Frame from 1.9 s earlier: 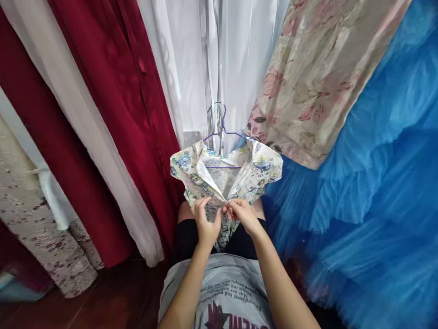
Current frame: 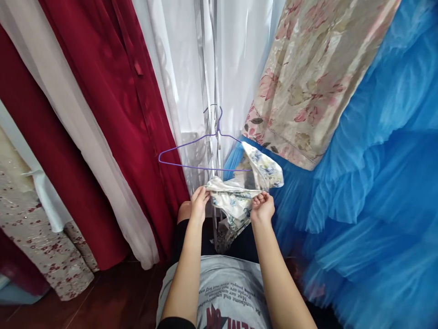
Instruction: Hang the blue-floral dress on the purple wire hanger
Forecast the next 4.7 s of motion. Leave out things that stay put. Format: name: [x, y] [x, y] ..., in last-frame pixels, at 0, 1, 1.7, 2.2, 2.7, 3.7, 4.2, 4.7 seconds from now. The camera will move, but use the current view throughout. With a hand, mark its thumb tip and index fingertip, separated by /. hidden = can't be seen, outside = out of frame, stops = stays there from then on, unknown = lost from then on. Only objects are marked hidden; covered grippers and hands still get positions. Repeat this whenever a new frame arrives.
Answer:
blue-floral dress: [236, 198] [229, 213] [215, 199] [227, 190] [224, 189] hidden hidden [205, 193]
left hand: [206, 187]/[206, 189] [183, 204]/[177, 202] [198, 150]/[197, 144] [184, 145]/[182, 146] [174, 159]/[174, 163] unknown
right hand: [266, 188]/[261, 196] [252, 205]/[256, 201] [242, 172]/[239, 170] [265, 148]/[262, 155] unknown

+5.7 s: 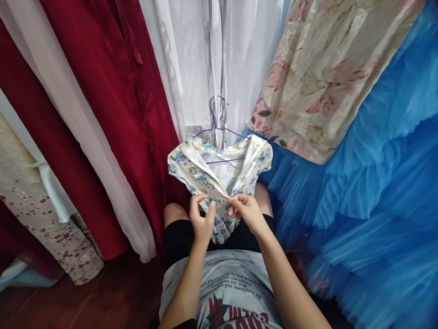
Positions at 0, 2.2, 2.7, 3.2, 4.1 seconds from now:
blue-floral dress: [220, 186] [231, 204] [239, 217] [249, 198] [234, 191]
left hand: [213, 203]/[206, 197] [226, 176]/[228, 179] [238, 198]/[249, 199] [215, 199]/[207, 201] [202, 216]/[212, 214]
right hand: [227, 200]/[230, 207] [256, 179]/[247, 183] [246, 213]/[244, 203] [282, 158]/[282, 155] [248, 140]/[245, 138]

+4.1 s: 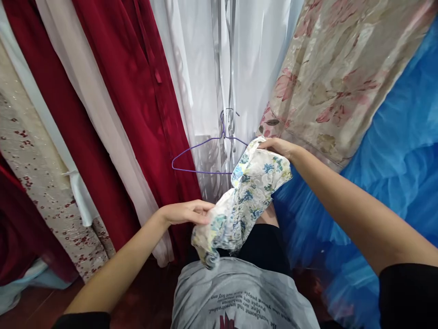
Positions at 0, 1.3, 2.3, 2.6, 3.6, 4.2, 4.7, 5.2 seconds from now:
blue-floral dress: [243, 201] [237, 197] [229, 198] [233, 202] [237, 202] [233, 194] [228, 186] [234, 195]
left hand: [211, 226]/[221, 224] [200, 200]/[188, 203] [179, 171]/[181, 175] [190, 196]/[188, 199] [189, 198]/[187, 189] [180, 176]/[183, 180] [177, 144]/[181, 146] [203, 143]/[201, 139]
right hand: [257, 149]/[254, 148] [256, 152]/[253, 153] [258, 150]/[252, 152] [257, 151]/[253, 151] [257, 151]/[254, 153] [257, 150]/[250, 152] [256, 150]/[249, 152] [262, 152]/[255, 162]

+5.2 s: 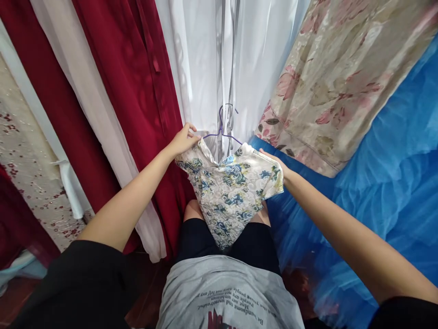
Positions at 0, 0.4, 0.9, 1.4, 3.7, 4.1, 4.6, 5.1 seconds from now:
blue-floral dress: [229, 192] [232, 185] [231, 188] [219, 210] [228, 194] [229, 195] [230, 186] [229, 183]
purple wire hanger: [222, 143] [224, 132] [210, 133] [197, 145] [236, 145] stops
left hand: [200, 138]/[198, 133] [204, 139]/[203, 142] [191, 141]/[193, 143] [193, 128]/[199, 150] unknown
right hand: [259, 150]/[251, 160] [283, 126]/[278, 135] [284, 124]/[270, 140] [215, 314]/[210, 275] [291, 162]/[287, 173] [247, 194]/[246, 205] [232, 202]/[233, 212] [239, 169]/[238, 176]

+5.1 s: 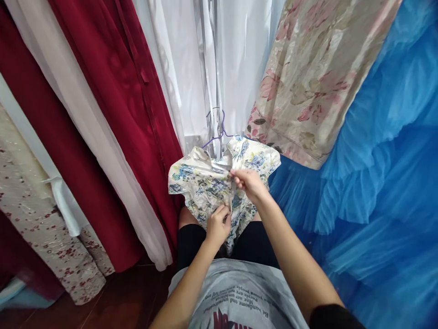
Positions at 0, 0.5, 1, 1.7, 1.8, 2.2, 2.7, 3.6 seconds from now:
blue-floral dress: [223, 186] [225, 188] [226, 189] [247, 196] [252, 198] [233, 220] [254, 223] [217, 192]
left hand: [228, 215]/[230, 220] [225, 192]/[226, 185] [208, 134]/[209, 137] [219, 189]/[220, 192] [226, 188]/[227, 189] [233, 187]/[235, 189] [226, 227]/[218, 226] [200, 156]/[198, 161]
right hand: [230, 171]/[230, 177] [229, 142]/[229, 148] [226, 161]/[232, 166] [270, 187]/[270, 196] [275, 190]/[274, 199] [235, 194]/[221, 198] [280, 197]/[272, 193] [239, 169]/[244, 174]

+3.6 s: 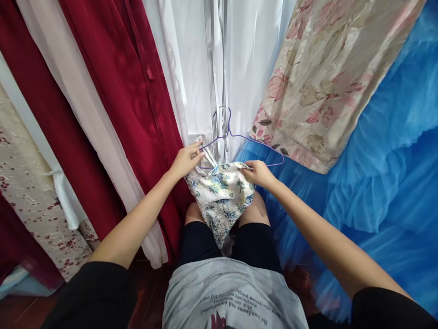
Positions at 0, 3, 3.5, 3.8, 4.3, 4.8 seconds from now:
blue-floral dress: [220, 194] [210, 192] [219, 192] [219, 199] [219, 195] [224, 190]
purple wire hanger: [231, 148] [205, 132] [214, 146] [219, 152] stops
left hand: [205, 156]/[202, 161] [192, 209]/[190, 199] unknown
right hand: [243, 171]/[248, 176] [263, 230]/[248, 237] [240, 208]/[233, 220] [234, 206]/[231, 217] [225, 200]/[230, 210] [224, 208]/[226, 214]

